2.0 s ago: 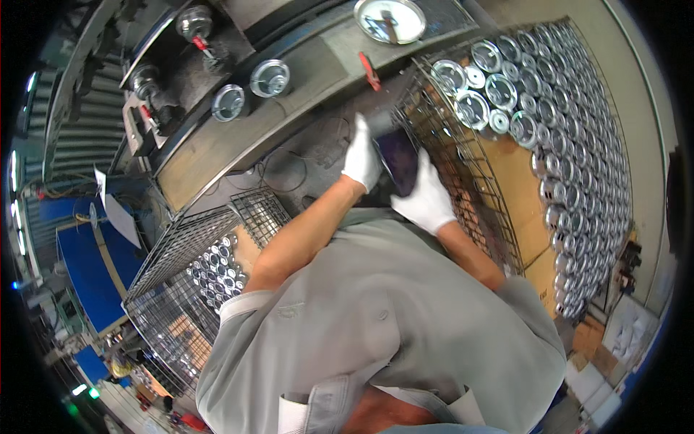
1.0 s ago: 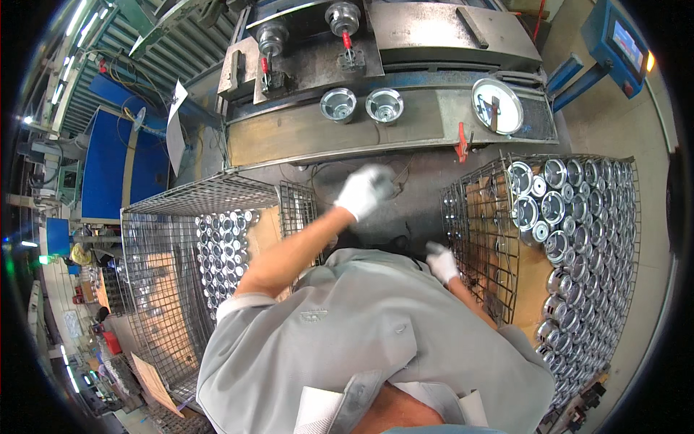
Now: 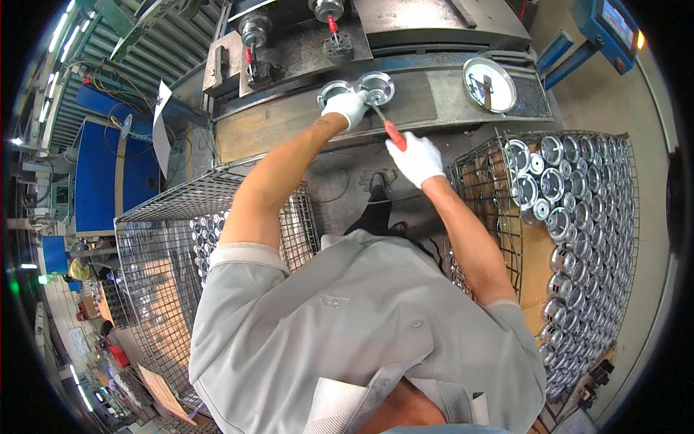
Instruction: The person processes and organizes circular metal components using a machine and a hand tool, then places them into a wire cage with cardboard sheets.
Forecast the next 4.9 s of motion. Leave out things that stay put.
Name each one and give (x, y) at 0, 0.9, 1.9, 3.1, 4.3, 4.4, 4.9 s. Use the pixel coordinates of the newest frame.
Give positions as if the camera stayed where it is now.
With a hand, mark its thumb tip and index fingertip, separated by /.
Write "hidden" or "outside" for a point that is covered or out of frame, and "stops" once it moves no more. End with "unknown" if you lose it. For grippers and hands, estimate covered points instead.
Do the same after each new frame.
red air blow gun: (395, 135) (377, 150) (404, 110) (395, 149) (438, 130) (463, 119) (454, 124)
left hand: (363, 106)/(363, 99) (370, 98)/(359, 100) (371, 88)/(363, 96) (376, 87)/(368, 94) (372, 92)/(364, 98) (373, 98)/(368, 99) (337, 121)/(325, 88)
right hand: (392, 147)/(405, 144) (379, 161)/(392, 157) (394, 122)/(407, 134) (392, 157)/(408, 166) (420, 130)/(435, 129) (450, 117)/(473, 117) (393, 130)/(403, 115)

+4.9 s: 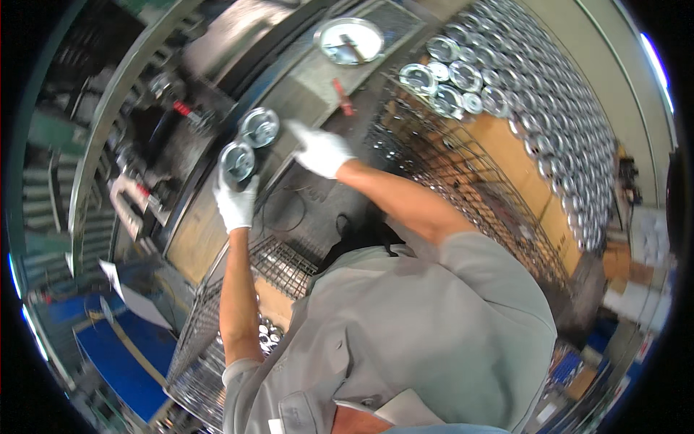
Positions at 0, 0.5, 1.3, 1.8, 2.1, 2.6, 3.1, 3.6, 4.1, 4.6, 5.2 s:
dark-handled brush: (352, 48) (352, 48) (352, 48) (352, 48) (352, 48) (352, 48) (352, 48) (355, 49) (370, 64) (391, 64) (389, 56)
round metal housing: (237, 163) (336, 149) (498, 128) (502, 128) (503, 125) (502, 126) (511, 122) stops
round metal housing: (259, 128) (398, 132) (529, 148) stops
left hand: (253, 178)/(222, 161) (352, 173)/(340, 151) (489, 141)/(486, 130) (493, 143)/(490, 133) (493, 140)/(495, 128) (493, 143)/(490, 131) (504, 148)/(498, 123) (344, 250)/(337, 252) (314, 285)/(313, 285) (286, 265)/(294, 266) (288, 270)/(296, 270)
right hand: (302, 147)/(300, 127) (386, 161)/(390, 145) (512, 161)/(515, 156) (512, 161)/(517, 154) (511, 158)/(519, 149) (511, 158)/(517, 152) (531, 164)/(536, 157) (356, 63)/(364, 49) (379, 75)/(380, 64) (403, 66)/(401, 65) (410, 52)/(406, 63)

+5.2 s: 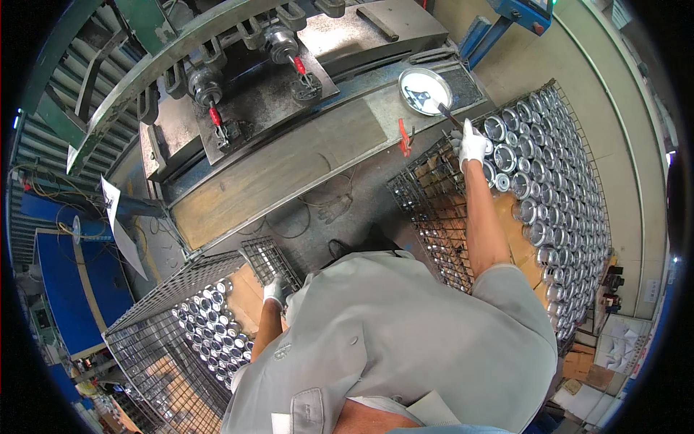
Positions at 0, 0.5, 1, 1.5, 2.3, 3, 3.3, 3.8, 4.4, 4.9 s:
dark-handled brush: (450, 117) (448, 125) (454, 116) (179, 78) (353, 10) hidden hidden hidden hidden (432, 109)
round metal housing: hidden hidden hidden hidden hidden hidden (345, 392) (337, 374) (287, 373) (232, 294)
round metal housing: hidden hidden hidden hidden hidden (303, 357) (303, 357) (302, 347) (274, 364) (243, 247)
left hand: (277, 272)/(283, 276) (279, 277)/(278, 277) (287, 292)/(290, 297) (286, 314)/(292, 318) (313, 318)/(315, 317) (370, 340)/(371, 343) (346, 388)/(349, 389) (340, 365)/(339, 371) (296, 382)/(297, 373) (251, 292)/(247, 290)
right hand: (468, 121)/(460, 128) (461, 129)/(455, 134) (471, 124)/(466, 124) (204, 71)/(201, 71) (370, 15)/(366, 15) (413, 164)/(414, 168) (305, 323)/(307, 318) (308, 340)/(304, 334) (271, 346)/(280, 351) (265, 245)/(261, 233)

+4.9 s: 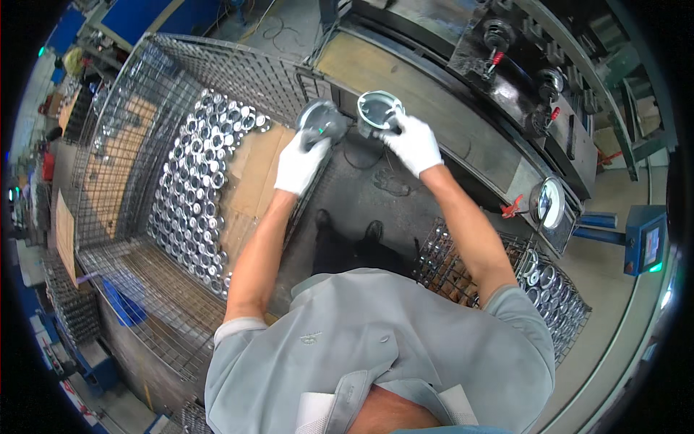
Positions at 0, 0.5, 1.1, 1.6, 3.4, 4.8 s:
red air blow gun: (511, 207) (511, 207) (511, 207) (504, 208) (538, 57) (510, 214)
round metal housing: (322, 123) (361, 61) stops
round metal housing: (380, 113) (404, 74) stops
left hand: (325, 143)/(321, 139) (349, 81)/(349, 64) (358, 139)/(359, 131) (450, 209)/(452, 190) (311, 221)/(312, 218) (430, 19)/(429, 14)
right hand: (384, 134)/(389, 126) (418, 89)/(408, 75) (486, 214)/(501, 227) (500, 206)/(505, 206) (532, 56)/(524, 68) (491, 196)/(491, 200)

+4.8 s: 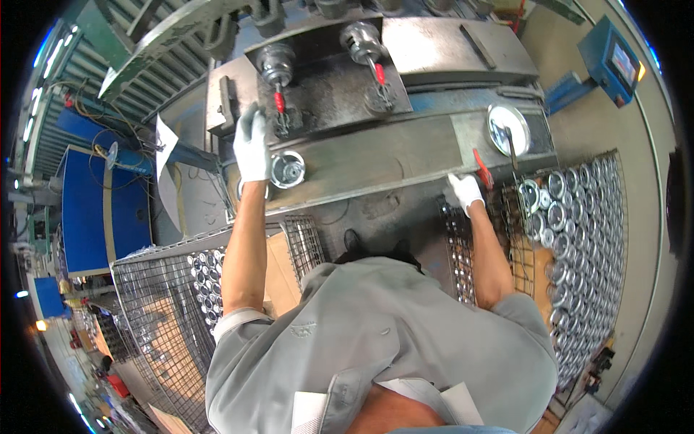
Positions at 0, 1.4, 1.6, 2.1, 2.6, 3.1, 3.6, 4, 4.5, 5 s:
round metal housing: (276, 63) (322, 182) (368, 144) stops
round metal housing: (362, 41) (439, 117) (430, 132) (422, 137) stops
round metal housing: (249, 188) (249, 188) (249, 188) (249, 188) (217, 127) (273, 55) (273, 64) stops
round metal housing: (286, 169) (286, 169) (286, 169) (286, 169) (286, 169) (286, 169) (286, 169) (286, 169) (286, 169) (309, 159)
red-handled toggle clamp: (280, 102) (280, 102) (280, 102) (280, 102) (280, 102) (306, 161) (301, 163) (304, 162) (275, 104) (275, 104)
left hand: (257, 115)/(254, 104) (331, 199)/(313, 182) (380, 160)/(359, 142) (284, 200)/(257, 195) (199, 126)/(215, 108) (289, 60)/(276, 64) (289, 64)/(296, 70) (287, 66)/(296, 70) (272, 67)/(263, 79) (335, 171)/(317, 142)
right hand: (447, 171)/(451, 168) (445, 125)/(451, 117) (424, 146)/(437, 137) (447, 160)/(458, 134) (354, 142)/(360, 110) (305, 165)/(317, 148) (297, 171)/(300, 158) (303, 177)/(312, 149) (284, 133)/(297, 121) (327, 159)/(331, 141)

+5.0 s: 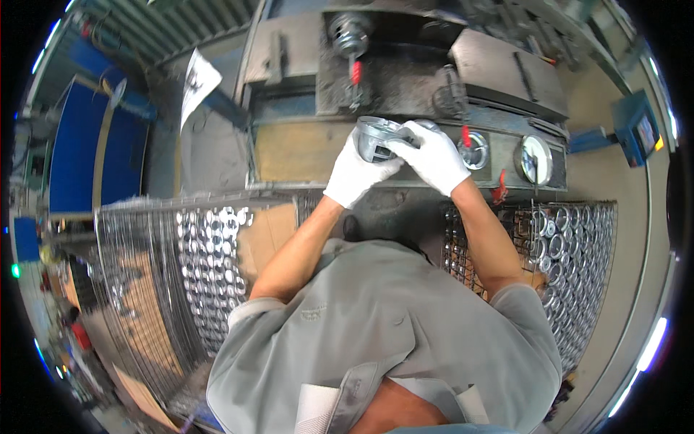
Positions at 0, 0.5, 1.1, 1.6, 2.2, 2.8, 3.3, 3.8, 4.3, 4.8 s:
red air blow gun: (500, 188) (500, 188) (500, 188) (506, 196) (513, 207) (469, 210) (469, 208) (444, 208) (468, 205) (479, 197)
round metal housing: (378, 140) (436, 36) (441, 35) (447, 50) (447, 50) (447, 50) hidden hidden hidden hidden
red-handled toggle clamp: (466, 137) (466, 139) (467, 136) (462, 81) stops
left hand: (400, 160)/(383, 125) (442, 36)/(444, 44) (447, 40)/(447, 50) (437, 40)/(418, 46) (436, 158)/(448, 140) (444, 160)/(440, 149) (442, 158)/(443, 148) (443, 159)/(441, 150) (456, 144)/(432, 144) (459, 128)/(435, 132)
right hand: (393, 146)/(398, 128) (467, 130)/(478, 117) (454, 139)/(466, 123) (480, 109)/(478, 109) (495, 199)/(501, 193) (456, 211)/(463, 210) (456, 208)/(462, 208) (434, 215)/(443, 209) (455, 206)/(462, 210) (464, 204)/(465, 208)

